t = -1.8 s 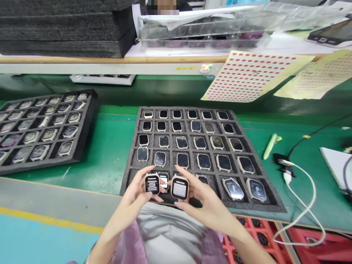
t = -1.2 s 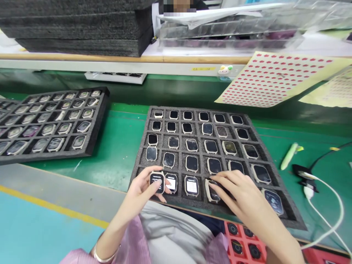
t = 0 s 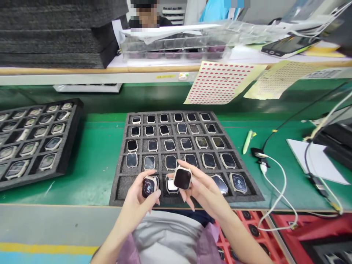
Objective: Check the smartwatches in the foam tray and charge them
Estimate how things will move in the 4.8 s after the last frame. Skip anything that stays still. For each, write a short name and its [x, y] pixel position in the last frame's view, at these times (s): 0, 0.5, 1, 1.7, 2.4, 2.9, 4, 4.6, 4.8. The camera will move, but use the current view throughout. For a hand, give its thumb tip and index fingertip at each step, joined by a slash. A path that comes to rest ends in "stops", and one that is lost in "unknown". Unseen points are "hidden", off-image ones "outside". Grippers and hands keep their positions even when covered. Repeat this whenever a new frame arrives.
silver square smartwatch: [149, 187] [153, 189] [154, 190] [153, 191] [151, 189] [152, 187] [159, 188] stops
silver square smartwatch: [182, 178] [184, 182] [183, 183] [182, 186] [182, 185] [182, 186] [183, 188] [187, 186] [187, 186]
left hand: [159, 187]/[154, 171] [163, 190]/[159, 178] [161, 192]/[161, 182] [160, 192]/[158, 184] [160, 189]/[157, 182] [161, 188]/[157, 176] [165, 192]/[163, 174] [169, 188]/[165, 176] [170, 189]/[167, 177]
right hand: [189, 178]/[179, 161] [190, 185]/[179, 168] [187, 187]/[177, 170] [186, 189]/[177, 174] [185, 186]/[175, 172] [187, 186]/[175, 169] [184, 187]/[178, 167] [188, 190]/[180, 173] [188, 190]/[180, 174]

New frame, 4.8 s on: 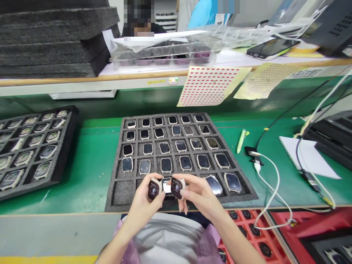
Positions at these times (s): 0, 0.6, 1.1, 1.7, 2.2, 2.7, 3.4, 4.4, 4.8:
silver square smartwatch: [155, 189] [153, 192] [153, 192] [152, 192] [151, 188] [153, 189] [153, 190] [153, 191] [121, 191]
silver square smartwatch: [178, 188] [177, 192] [177, 192] [177, 192] [177, 192] [178, 190] [178, 193] [192, 188] [192, 188]
silver square smartwatch: [213, 185] [213, 185] [213, 185] [213, 185] [213, 185] [213, 185] [213, 185] [210, 184] [224, 182]
left hand: [163, 192]/[161, 179] [161, 196]/[160, 184] [161, 194]/[160, 183] [161, 193]/[159, 181] [161, 191]/[157, 175] [154, 189]/[158, 173] [154, 191]/[156, 173] [156, 192]/[157, 177] [129, 194]/[124, 173]
right hand: [180, 191]/[173, 176] [179, 195]/[171, 181] [179, 196]/[171, 181] [179, 196]/[170, 181] [180, 195]/[171, 178] [179, 192]/[172, 171] [175, 203]/[170, 172] [209, 182]/[209, 178] [221, 180]/[219, 178]

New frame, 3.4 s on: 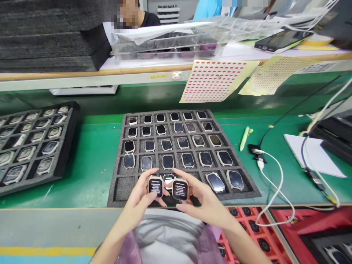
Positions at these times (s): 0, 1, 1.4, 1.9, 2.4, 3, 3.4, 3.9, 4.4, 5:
silver square smartwatch: [156, 186] [155, 188] [123, 187] stops
silver square smartwatch: [180, 190] [194, 183] stops
silver square smartwatch: [216, 182] [212, 181] [228, 180] [217, 179] [202, 182] [189, 178] [189, 182] [187, 187] stops
silver square smartwatch: [129, 161] [129, 161] [129, 161] [131, 167] [165, 188] [163, 184] [163, 187] [163, 189] [162, 187] [160, 184]
left hand: [157, 188]/[159, 169] [159, 189]/[160, 173] [132, 190]/[127, 169] [136, 164]/[135, 163] [164, 179]/[164, 168] [169, 184]/[165, 166] [170, 188]/[169, 170] [171, 189]/[169, 174] unknown
right hand: [178, 200]/[173, 169] [213, 179]/[212, 175] [225, 177]/[222, 175] [225, 180]/[208, 164] [212, 185]/[194, 167] [194, 177]/[184, 162] [194, 183]/[184, 169] [193, 188]/[180, 173] stops

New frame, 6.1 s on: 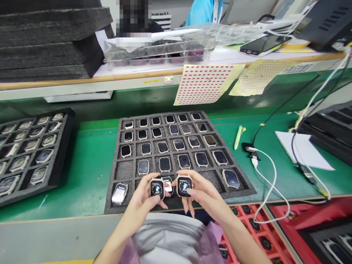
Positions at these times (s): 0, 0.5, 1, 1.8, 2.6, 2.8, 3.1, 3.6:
silver square smartwatch: [119, 193] [119, 193] [119, 193] [119, 193] [119, 193] [120, 199] [114, 208] [114, 209]
silver square smartwatch: [167, 186] [167, 186] [167, 186] [167, 186] [167, 186] [167, 190] [166, 201] [166, 200]
silver square smartwatch: hidden hidden [190, 183] [190, 183] [190, 183] [191, 188] [192, 199] [191, 198]
silver square smartwatch: [184, 186] [184, 187] [202, 187] [213, 180] [213, 180] [214, 186] [217, 197] [216, 197]
silver square smartwatch: [157, 189] [158, 189] [155, 187] [140, 175] [122, 166] [123, 175] [121, 182] [121, 181]
silver square smartwatch: [230, 178] [230, 178] [230, 178] [231, 178] [230, 178] [233, 184] [237, 196] [235, 195]
gray foam tray of smartwatches: [173, 155] [173, 155] [173, 155] [173, 155] [170, 154] [172, 157] [169, 164] [168, 164]
left hand: [161, 192]/[160, 174] [158, 190]/[160, 175] [155, 186]/[157, 173] [140, 175]/[140, 161] [132, 167]/[128, 158] [127, 171]/[128, 167] [117, 179]/[125, 174] [124, 184]/[127, 172]
right hand: [186, 188]/[177, 172] [184, 187]/[176, 169] [201, 194]/[194, 170] [227, 174]/[227, 172] [225, 174]/[228, 170] [225, 178]/[227, 174] [230, 191]/[229, 186] [231, 193]/[230, 186]

